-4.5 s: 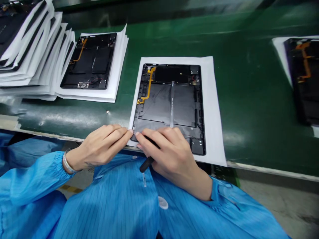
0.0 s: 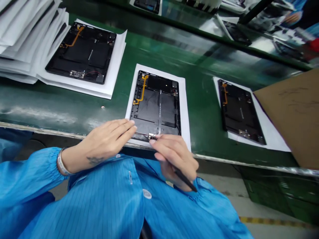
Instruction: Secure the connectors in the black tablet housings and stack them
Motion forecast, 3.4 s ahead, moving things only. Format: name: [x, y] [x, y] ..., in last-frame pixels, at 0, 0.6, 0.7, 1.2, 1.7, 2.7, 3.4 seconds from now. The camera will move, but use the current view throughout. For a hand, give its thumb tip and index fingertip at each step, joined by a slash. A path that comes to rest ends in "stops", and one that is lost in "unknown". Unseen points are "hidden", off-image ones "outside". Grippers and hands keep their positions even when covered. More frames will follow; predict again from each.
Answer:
black tablet housing on white sheet: [156, 108] [156, 108] [156, 108] [154, 107] [154, 108] [156, 108] [166, 116]
black tweezers: [173, 167] [173, 168] [179, 165] [163, 137] [167, 141] [176, 161] [184, 116]
left hand: [125, 137]/[136, 129] [124, 138]/[136, 130] [127, 139]/[139, 131] [132, 139]/[140, 130] [121, 137]/[130, 135] [138, 141]/[145, 135] [142, 101]/[130, 83]
right hand: [155, 152]/[149, 143] [157, 150]/[151, 143] [159, 148]/[153, 142] [146, 132]/[138, 134] [151, 135]/[144, 137] [156, 149]/[148, 147] [176, 112]/[159, 118]

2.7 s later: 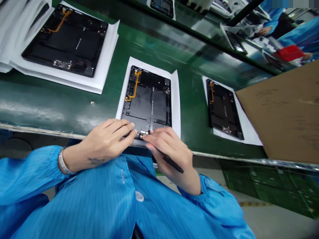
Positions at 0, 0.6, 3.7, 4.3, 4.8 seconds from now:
black tablet housing on white sheet: [148, 104] [153, 112] [69, 44] stops
black tablet housing on white sheet: [224, 109] [224, 109] [230, 105] [183, 96] [144, 97]
black tweezers: [165, 157] [175, 112] [226, 132] [185, 135] [198, 104]
left hand: [129, 138]/[136, 132] [133, 96]/[122, 77] unknown
right hand: [146, 145]/[139, 143] [167, 108]/[150, 114] [237, 131]/[227, 132] [196, 130]/[187, 133] [188, 93]/[179, 97]

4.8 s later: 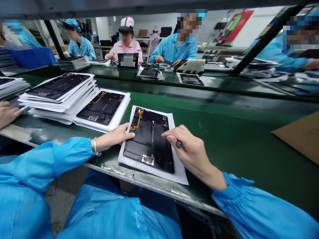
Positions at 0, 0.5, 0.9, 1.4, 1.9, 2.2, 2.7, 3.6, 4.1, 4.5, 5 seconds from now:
black tablet housing on white sheet: [150, 138] [144, 144] [144, 143] [144, 142] [143, 139] [147, 139] stops
black tweezers: [178, 143] [171, 149] [170, 147] [168, 150] [140, 164] [140, 162] [135, 166] [136, 165] [134, 178] [132, 178] [131, 177]
left hand: [138, 134]/[137, 129] [121, 163]/[121, 163] [131, 188]/[125, 183] [130, 162]/[126, 166] [131, 153]/[125, 157] [130, 154]/[125, 158] [126, 153]/[122, 156] [124, 155]/[125, 157] [120, 157]/[121, 157] [119, 154]/[120, 156] [112, 158]/[121, 153]
right hand: [167, 135]/[162, 137] [162, 143]/[156, 147] [161, 140]/[156, 146] [158, 144]/[154, 146] [132, 155]/[131, 162] [134, 156]/[132, 162] [129, 160]/[128, 166] [129, 158]/[128, 163] [132, 163]/[125, 159] [130, 163]/[125, 160] [129, 163]/[124, 160]

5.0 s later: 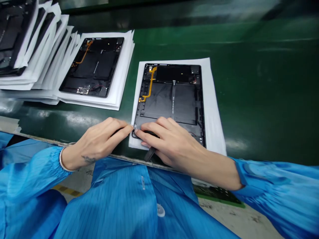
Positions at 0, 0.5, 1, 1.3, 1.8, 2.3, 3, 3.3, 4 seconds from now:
black tablet housing on white sheet: [169, 102] [168, 106] [158, 111] [157, 108] [155, 106] [156, 105] [156, 110] [154, 106] [155, 102]
black tweezers: [151, 153] [165, 130] hidden hidden hidden hidden hidden [210, 161] [174, 167]
left hand: [122, 135]/[132, 127] [130, 138]/[136, 130] [135, 143]/[143, 121] [137, 142]/[144, 119] [139, 141]/[146, 120] [139, 141]/[145, 121] [138, 140]/[145, 120] [132, 133]/[141, 128] [129, 133]/[141, 127]
right hand: [146, 138]/[138, 134] [155, 149]/[145, 113] [163, 144]/[141, 140] [159, 140]/[140, 136] [156, 142]/[140, 136] [147, 143]/[141, 137] [154, 139]/[138, 132] [188, 145]/[163, 124] [162, 147]/[150, 137]

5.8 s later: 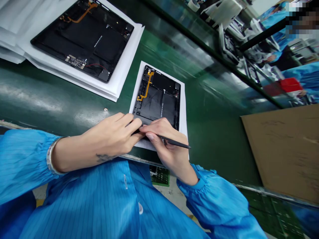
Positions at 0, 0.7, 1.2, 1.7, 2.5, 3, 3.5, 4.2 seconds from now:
black tablet housing on white sheet: [158, 105] [160, 107] [162, 109] [174, 110] [194, 121] [175, 94] [84, 12] [99, 12]
black tweezers: [165, 139] [185, 149] [184, 155] [191, 124] [206, 110] [227, 113] [213, 115] [198, 114]
left hand: [135, 133]/[136, 131] [139, 131]/[143, 129] [140, 135]/[143, 130] [130, 110]/[149, 97] [159, 86]/[147, 65] [164, 49]/[158, 54] outside [137, 70]/[142, 53]
right hand: [146, 132]/[138, 132] [164, 139]/[157, 138] [162, 144]/[156, 143] [171, 120]/[161, 122] [203, 105]/[178, 109] [223, 105]/[196, 104] [209, 110]/[183, 111] [193, 111]/[178, 106]

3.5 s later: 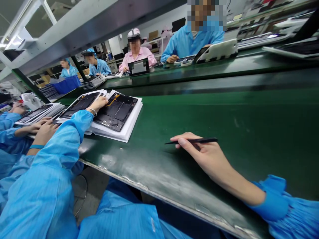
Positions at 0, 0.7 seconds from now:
black tweezers: [192, 141] [186, 143]
left hand: [113, 96]/[111, 95] [133, 126]/[137, 117]

